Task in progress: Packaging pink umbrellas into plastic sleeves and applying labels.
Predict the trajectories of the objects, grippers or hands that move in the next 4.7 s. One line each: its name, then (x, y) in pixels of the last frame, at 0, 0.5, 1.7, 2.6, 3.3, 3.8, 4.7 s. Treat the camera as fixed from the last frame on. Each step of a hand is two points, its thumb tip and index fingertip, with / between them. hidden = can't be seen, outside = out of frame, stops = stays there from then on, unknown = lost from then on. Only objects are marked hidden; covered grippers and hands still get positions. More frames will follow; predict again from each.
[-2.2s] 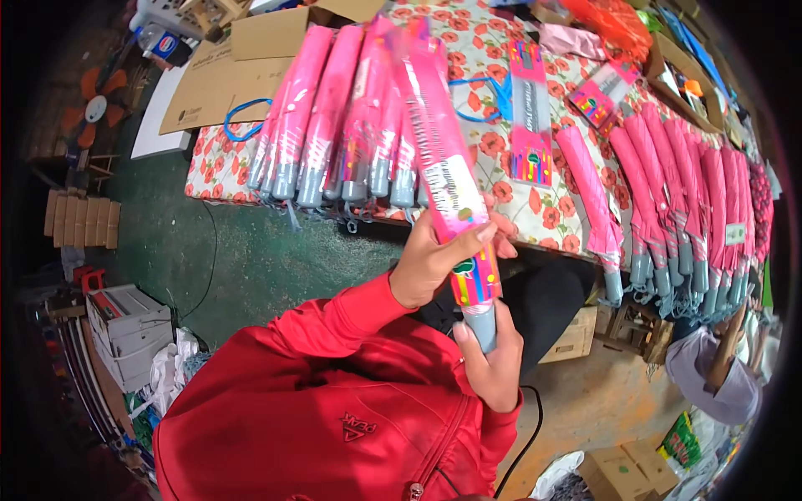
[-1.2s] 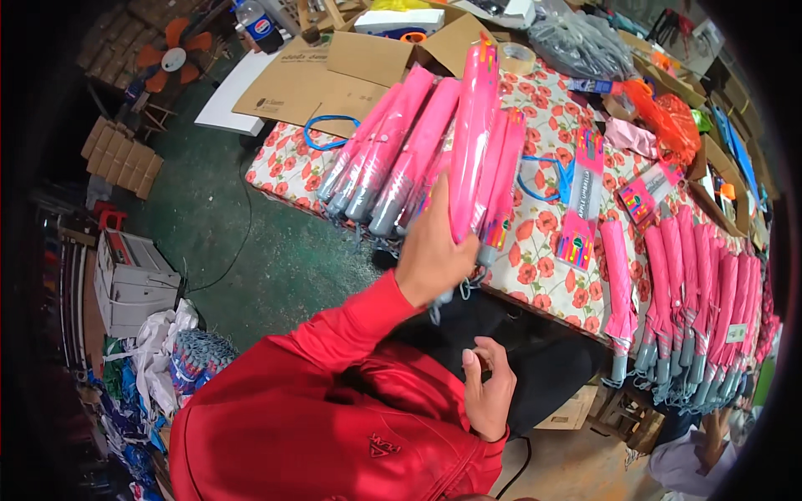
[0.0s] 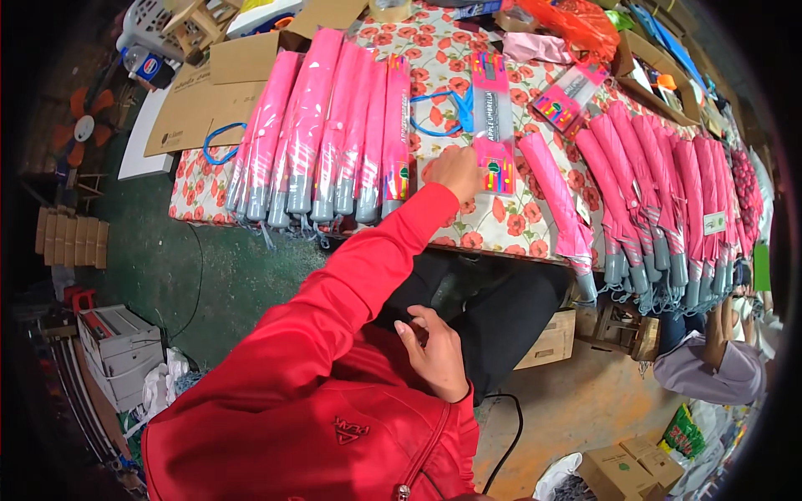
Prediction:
pink umbrella with grey handle: (559, 209) (559, 209) (559, 209) (564, 218) (546, 229) (536, 230) (502, 258)
printed plastic umbrella sleeve: (493, 123) (484, 123) (496, 110) (476, 189) (478, 182) (452, 151) (441, 90)
left hand: (480, 168)/(466, 174) (459, 154)/(455, 154) (476, 138)/(479, 138) (424, 255)/(430, 244) (420, 225)/(431, 219) (379, 124)/(401, 112) (429, 91)/(442, 103)
right hand: (403, 328)/(414, 313) (467, 304)/(475, 295) (495, 294)/(499, 288) (549, 295)/(570, 282) (483, 304)/(490, 295) (490, 341)/(512, 330) (496, 370)/(522, 359)

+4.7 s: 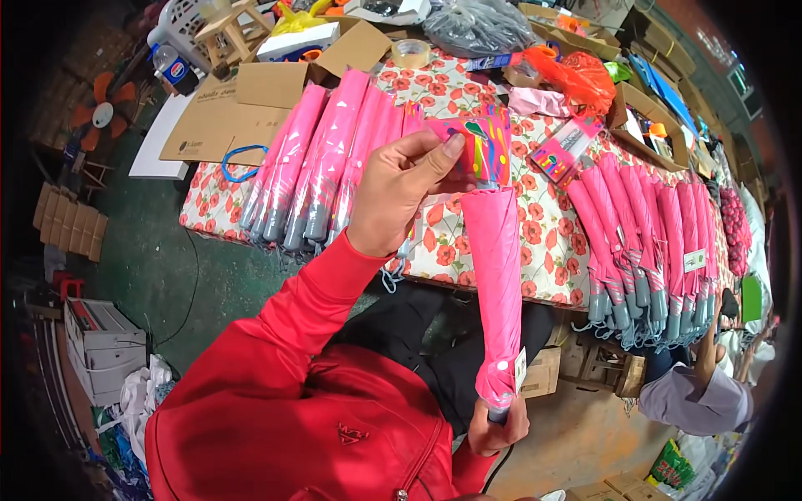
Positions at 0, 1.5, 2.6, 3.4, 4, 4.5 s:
pink umbrella with grey handle: (497, 294) (491, 296) (471, 293) (459, 287) (463, 294) (459, 272)
printed plastic umbrella sleeve: (461, 144) (461, 173) (460, 167) (452, 170) (468, 179) (445, 152)
left hand: (452, 145)/(461, 155) (441, 172)/(450, 181) (451, 203)/(453, 180) (449, 196)/(453, 183) (443, 219)/(464, 209) (461, 229)/(486, 207)
right hand: (486, 397)/(511, 386) (494, 396)/(511, 382) (477, 386)/(496, 375) (454, 383)/(462, 371) (454, 389)/(435, 385) (463, 361)/(443, 350)

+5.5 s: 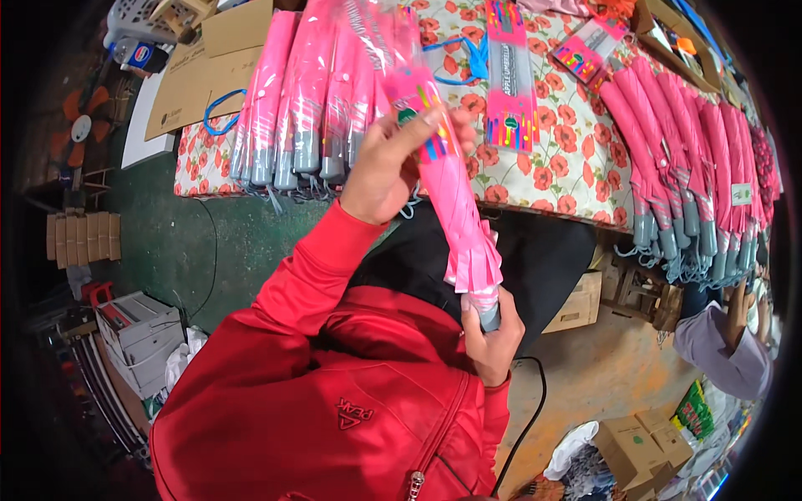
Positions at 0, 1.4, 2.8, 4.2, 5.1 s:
pink umbrella with grey handle: (451, 194) (453, 209) (426, 180) (417, 162) (432, 169)
printed plastic umbrella sleeve: (396, 63) (446, 111) (392, 122) (393, 108) (423, 108)
left hand: (437, 115)/(453, 108) (478, 170)/(485, 171) (453, 184)/(459, 175) (439, 174)/(432, 167) (447, 188)/(443, 179)
right hand: (470, 304)/(484, 285) (477, 259)/(463, 237) (459, 288)/(471, 269) (445, 284)/(451, 276) (436, 300)/(429, 292)

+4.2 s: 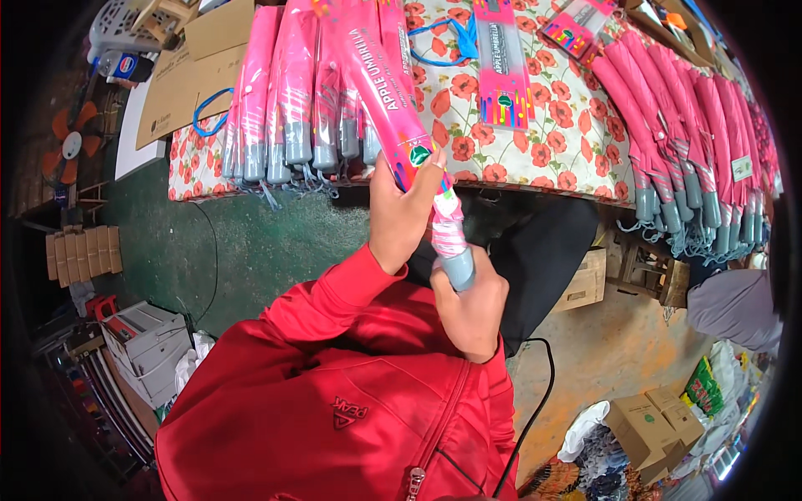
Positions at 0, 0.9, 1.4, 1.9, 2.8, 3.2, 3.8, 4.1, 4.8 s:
pink umbrella with grey handle: (411, 144) (427, 150) (446, 151) (440, 146) (430, 149) (432, 166) (417, 166) (450, 144) (265, 80)
printed plastic umbrella sleeve: (382, 90) (412, 89) (432, 96) (426, 100) (417, 127) (424, 151) (411, 155) (446, 133) (265, 72)
left hand: (434, 154)/(426, 147) (443, 168)/(439, 159) (455, 175)/(470, 164) (459, 181)/(461, 167) (455, 188)/(471, 172) (459, 193)/(469, 177) (449, 189)/(453, 180) (471, 227)/(472, 175) (274, 122)/(260, 93)
right hand: (448, 267)/(454, 258) (440, 284)/(432, 276) (457, 280)/(448, 290) (453, 255)/(461, 252) (468, 269)/(487, 245) (461, 274)/(486, 250) (444, 295)/(453, 274) (441, 283)/(449, 261) (424, 267)/(429, 250)

